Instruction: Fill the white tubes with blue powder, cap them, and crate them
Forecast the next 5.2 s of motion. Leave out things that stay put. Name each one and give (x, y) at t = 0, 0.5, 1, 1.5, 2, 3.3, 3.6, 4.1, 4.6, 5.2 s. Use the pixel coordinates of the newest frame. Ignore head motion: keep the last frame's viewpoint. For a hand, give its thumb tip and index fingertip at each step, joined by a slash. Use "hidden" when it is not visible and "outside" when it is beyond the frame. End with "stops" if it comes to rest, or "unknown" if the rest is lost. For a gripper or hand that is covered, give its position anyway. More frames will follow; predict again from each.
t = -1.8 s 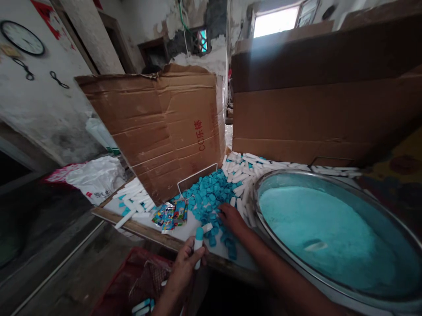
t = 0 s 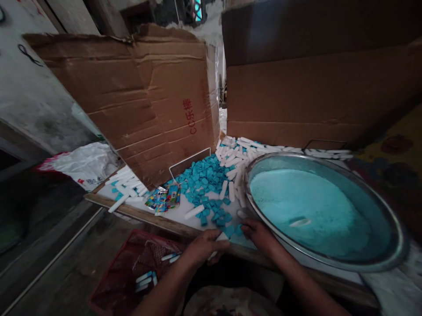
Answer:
white tube with blue cap: (218, 243) (195, 223) (195, 228) (207, 229) (209, 226) (199, 242) (198, 240) (192, 235) (188, 237) (193, 223)
blue plastic cap: (239, 229) (229, 221) hidden hidden hidden hidden hidden hidden hidden hidden
blue plastic cap: hidden (218, 227) (217, 227) (216, 229) (221, 230) (229, 221) (219, 220) hidden hidden hidden
left hand: (230, 241)/(223, 247) (203, 218)/(200, 224) (203, 227)/(199, 234) (216, 233)/(216, 232) (217, 232)/(218, 231) (205, 237)/(204, 241) (204, 243)/(203, 244) (199, 235)/(202, 235) (199, 239)/(202, 231) (203, 221)/(205, 222)
right hand: (240, 227)/(244, 234) (235, 222)/(231, 225) (220, 230)/(217, 228) (219, 236)/(212, 229) (221, 229)/(222, 232) (230, 220)/(232, 225) (221, 220)/(219, 224) (233, 235)/(229, 241) (223, 192)/(218, 192) (211, 216)/(206, 208)

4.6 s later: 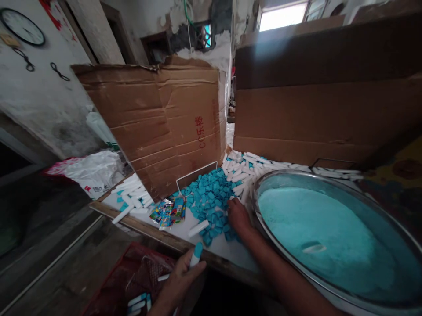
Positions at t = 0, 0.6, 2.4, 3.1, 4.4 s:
white tube with blue cap: (195, 258) (201, 243) hidden hidden hidden
white plastic tube: (198, 228) (198, 228) (198, 228) (220, 252) (239, 250)
left hand: (207, 261)/(209, 251) (213, 241)/(213, 242) (156, 309)/(166, 287) (220, 257)/(224, 249) (255, 258)/(250, 258)
right hand: (231, 209)/(225, 208) (221, 236)/(215, 226) (242, 265)/(241, 270) (233, 256)/(226, 246) (303, 240)/(305, 249)

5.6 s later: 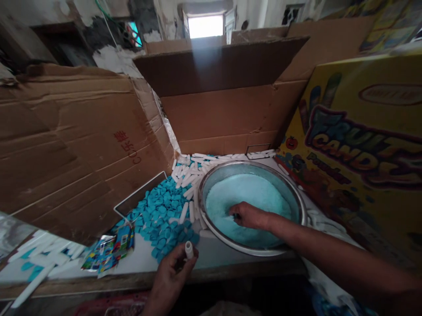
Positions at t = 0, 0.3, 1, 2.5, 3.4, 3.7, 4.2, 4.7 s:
white plastic tube: (189, 251) (212, 224) (240, 218) (239, 219) (222, 207) (159, 235) (166, 260) (173, 276)
small white scoop: (231, 216) (240, 213) (254, 209) (247, 209) (251, 221) stops
blue plastic cap: hidden hidden hidden hidden hidden (191, 243) (182, 249) (187, 266)
left hand: (197, 255)/(197, 254) (218, 230)/(219, 224) (241, 225)/(243, 219) (239, 227)/(241, 224) (226, 215)/(223, 199) (164, 237)/(163, 230) (168, 267)/(172, 253) (177, 281)/(183, 270)
right hand: (238, 220)/(232, 223) (247, 218)/(240, 218) (262, 208)/(255, 210) (255, 206)/(245, 211) (247, 216)/(244, 215) (194, 256)/(189, 260) (186, 254)/(180, 249) (187, 271)/(185, 270)

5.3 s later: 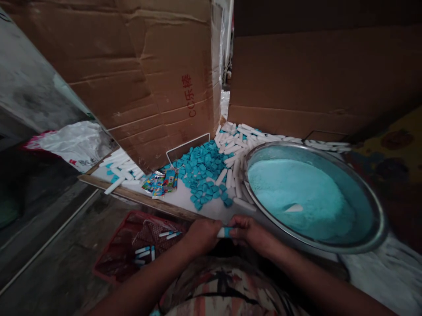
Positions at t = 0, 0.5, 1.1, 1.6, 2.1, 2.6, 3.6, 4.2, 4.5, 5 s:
white plastic tube: (221, 233) (212, 240) hidden hidden hidden hidden hidden hidden hidden hidden
white plastic tube: (245, 205) (245, 205) (238, 210) (231, 216) (262, 214) (263, 201) (247, 199) (245, 199) stops
blue plastic cap: (228, 233) (218, 240) hidden hidden hidden hidden hidden hidden hidden hidden
left hand: (217, 235)/(219, 230) (209, 242)/(214, 238) (205, 220)/(205, 211) (228, 205)/(229, 206) (260, 221)/(269, 213) (267, 207)/(266, 197) (251, 205)/(250, 194) (249, 206)/(248, 196) (245, 206)/(244, 195) (246, 207)/(244, 196)
right hand: (227, 233)/(231, 233) (221, 244)/(220, 241) (243, 207)/(233, 201) (237, 224)/(230, 211) (265, 216)/(262, 217) (304, 207)/(296, 208) unknown

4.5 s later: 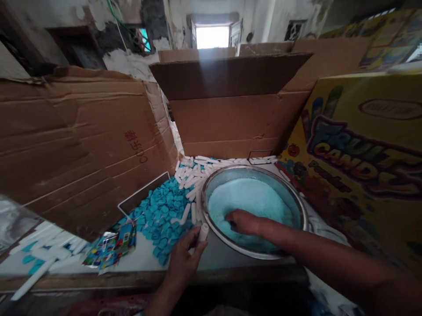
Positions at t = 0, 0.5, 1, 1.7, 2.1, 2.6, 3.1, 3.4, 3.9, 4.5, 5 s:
white plastic tube: (203, 233) (202, 235) (220, 219) (242, 221) (242, 221) (242, 221) (242, 221) (242, 220) (241, 222) (206, 197) (164, 247)
small white scoop: hidden hidden (241, 214) (258, 213) (252, 212) (253, 207) (252, 208) (251, 210) (261, 213) (258, 228) (258, 228)
left hand: (204, 242)/(203, 229) (205, 243)/(204, 230) (224, 225)/(224, 217) (241, 227)/(245, 219) (242, 228)/(245, 220) (242, 228)/(244, 220) (242, 228)/(244, 221) (242, 228)/(244, 221) (245, 228)/(248, 224) (210, 206)/(212, 195) (168, 253)/(169, 241)
right hand: (235, 227)/(231, 230) (242, 222)/(236, 227) (246, 219)/(241, 220) (264, 213)/(258, 215) (260, 207)/(250, 211) (259, 204)/(249, 210) (260, 205)/(250, 210) (261, 206)/(252, 213) (269, 210)/(259, 211) (242, 251)/(235, 250) (200, 244)/(195, 243)

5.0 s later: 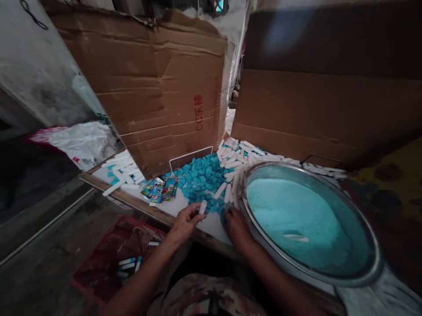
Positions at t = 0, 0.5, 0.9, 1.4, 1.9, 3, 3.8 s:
white plastic tube: (202, 209) (209, 223) (211, 231) (213, 245) (214, 246) hidden hidden
blue plastic cap: (224, 218) (218, 226) (223, 231) (223, 244) (219, 246) hidden hidden
left hand: (206, 216)/(206, 207) (213, 228)/(217, 218) (210, 239)/(215, 229) (214, 253)/(214, 245) (210, 247)/(213, 244) unknown
right hand: (228, 222)/(223, 218) (217, 230)/(213, 223) (228, 233)/(222, 228) (225, 245)/(226, 245) (219, 245)/(223, 245) (212, 258)/(203, 240) (248, 238)/(238, 230)

